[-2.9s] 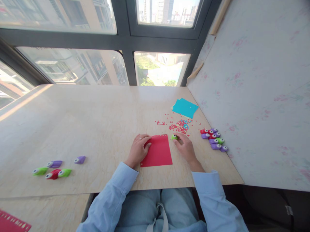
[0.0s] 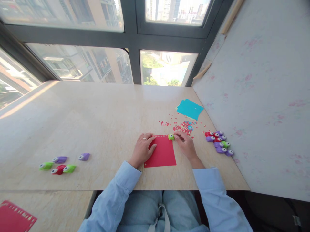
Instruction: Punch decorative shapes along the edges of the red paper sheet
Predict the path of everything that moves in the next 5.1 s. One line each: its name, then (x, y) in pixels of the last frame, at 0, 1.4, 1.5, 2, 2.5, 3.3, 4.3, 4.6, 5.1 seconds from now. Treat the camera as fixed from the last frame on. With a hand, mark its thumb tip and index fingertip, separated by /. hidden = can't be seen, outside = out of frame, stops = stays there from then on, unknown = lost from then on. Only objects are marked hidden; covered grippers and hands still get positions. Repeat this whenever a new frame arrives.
right hand: (176, 136)/(173, 134) (176, 136)/(173, 135) (176, 136)/(173, 135) (176, 136)/(173, 135) (176, 136)/(173, 135) (176, 135)/(174, 134) (170, 134)/(173, 134) stops

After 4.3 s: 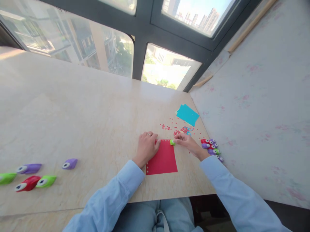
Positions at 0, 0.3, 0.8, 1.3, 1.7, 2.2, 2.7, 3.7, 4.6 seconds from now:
right hand: (174, 140)/(175, 139) (172, 142)/(174, 139) (172, 142)/(173, 139) (170, 144)/(173, 141) stops

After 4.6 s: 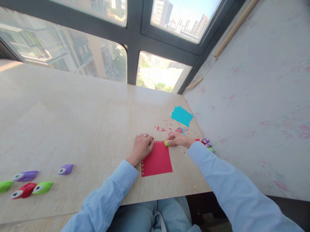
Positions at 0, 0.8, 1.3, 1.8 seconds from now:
green craft punch: (167, 143) (168, 143) (175, 140) (179, 139)
right hand: (164, 144)/(168, 143) (170, 142)/(170, 143) (177, 141)/(175, 137) (182, 139)/(181, 138)

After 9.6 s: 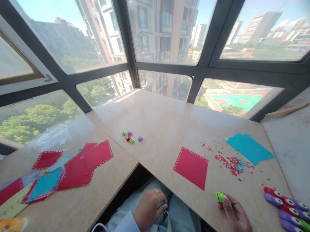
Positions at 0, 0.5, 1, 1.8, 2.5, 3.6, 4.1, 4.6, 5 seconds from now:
green craft punch: (220, 197) (220, 197) (200, 192) (193, 212) (184, 219) outside (234, 182) (220, 188) (200, 183)
left hand: (165, 206)/(165, 206) (164, 206)/(164, 208) (155, 212)/(154, 219) (151, 205)/(156, 204) (156, 215)/(159, 220) (181, 174)/(184, 168) (179, 172)/(182, 170) (178, 174)/(182, 172) (174, 172)/(174, 163)
right hand: (223, 199)/(221, 194) (222, 197)/(221, 194) (208, 193)/(203, 193) (197, 210)/(194, 211) (189, 213)/(183, 203) (206, 219)/(205, 205) (221, 172)/(225, 168) (212, 174)/(211, 178) (201, 178)/(202, 173)

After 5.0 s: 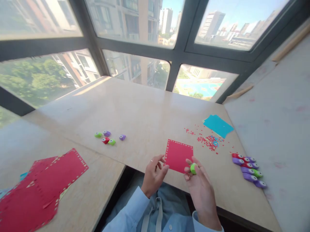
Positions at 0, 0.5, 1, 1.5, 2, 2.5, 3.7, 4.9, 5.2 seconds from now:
green craft punch: (194, 168) (157, 163) (116, 151) (111, 149) (108, 152) stops
left hand: (168, 166)/(166, 156) (162, 167)/(159, 157) (122, 150)/(117, 145) (111, 149)/(110, 150) (106, 155)/(105, 151) (119, 157)/(120, 158) (149, 155)/(147, 164) stops
right hand: (196, 164)/(194, 158) (163, 172)/(161, 157) (171, 170)/(166, 164) (177, 167)/(173, 162) (177, 164)/(173, 161) stops

